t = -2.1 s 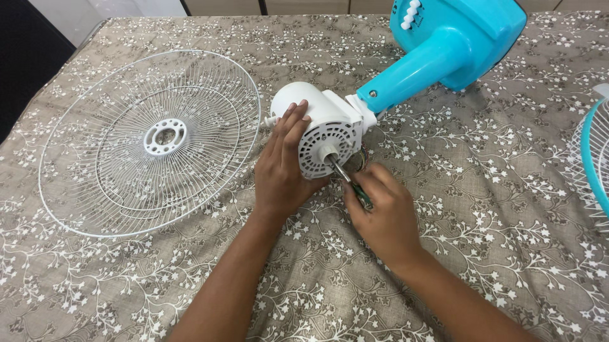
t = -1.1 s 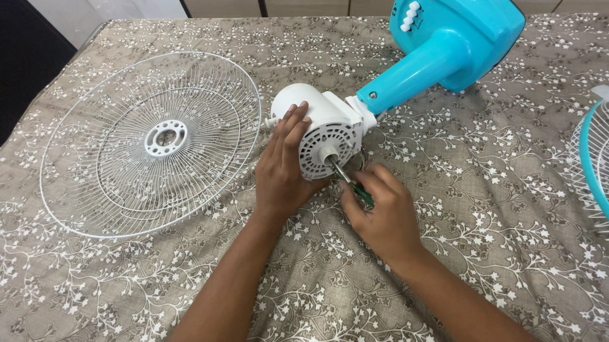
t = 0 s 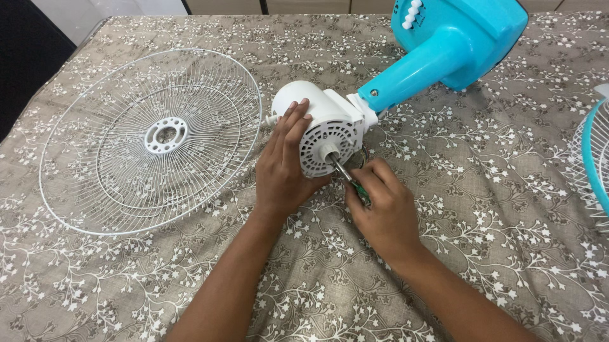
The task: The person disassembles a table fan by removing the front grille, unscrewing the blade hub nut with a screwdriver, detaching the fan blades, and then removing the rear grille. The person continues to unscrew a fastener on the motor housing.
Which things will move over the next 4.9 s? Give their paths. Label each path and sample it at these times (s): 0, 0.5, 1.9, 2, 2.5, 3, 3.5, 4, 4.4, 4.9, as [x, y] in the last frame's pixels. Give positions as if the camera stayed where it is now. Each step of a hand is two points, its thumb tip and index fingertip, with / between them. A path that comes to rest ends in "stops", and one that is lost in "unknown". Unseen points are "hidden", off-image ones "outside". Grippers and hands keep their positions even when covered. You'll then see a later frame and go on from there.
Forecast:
green-handled screwdriver: [356, 186] [356, 184] [358, 185] [359, 185] [356, 191] [358, 191] [356, 192] [454, 177] [608, 188] outside
left hand: [342, 171]/[309, 119] [340, 169]/[309, 117] [350, 174]/[317, 122] [353, 180]/[320, 125] [355, 178]/[321, 125] [356, 182]/[321, 126] [352, 172]/[322, 127] [338, 168]/[316, 117] stops
right hand: [346, 187]/[352, 173] [348, 187]/[353, 175] [345, 184]/[355, 168] [345, 184]/[355, 168] [341, 182]/[351, 169] [341, 183]/[353, 167] [343, 185]/[352, 170] [448, 177]/[444, 156] [589, 181]/[590, 167] [586, 189]/[592, 180]

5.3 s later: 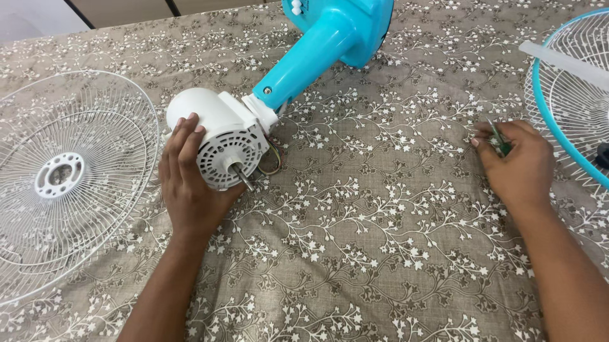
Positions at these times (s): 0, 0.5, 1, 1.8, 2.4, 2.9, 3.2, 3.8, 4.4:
green-handled screwdriver: [501, 141] [438, 143] [280, 167] [268, 182] [269, 177] [264, 174] [268, 170] [264, 176] [256, 178]
left hand: [253, 174]/[203, 132] [247, 179]/[199, 134] [246, 182]/[207, 132] [250, 186]/[213, 133] [247, 190]/[215, 132] [249, 190]/[216, 134] [248, 191]/[217, 133] [249, 191]/[216, 134] [248, 185]/[204, 130]
right hand: [476, 142]/[481, 132] [448, 157]/[444, 140] [275, 174]/[266, 157] [271, 192]/[266, 177] [274, 188]/[271, 175] [270, 189]/[265, 167] [274, 179]/[267, 159] [267, 187]/[264, 167] [263, 189]/[254, 171]

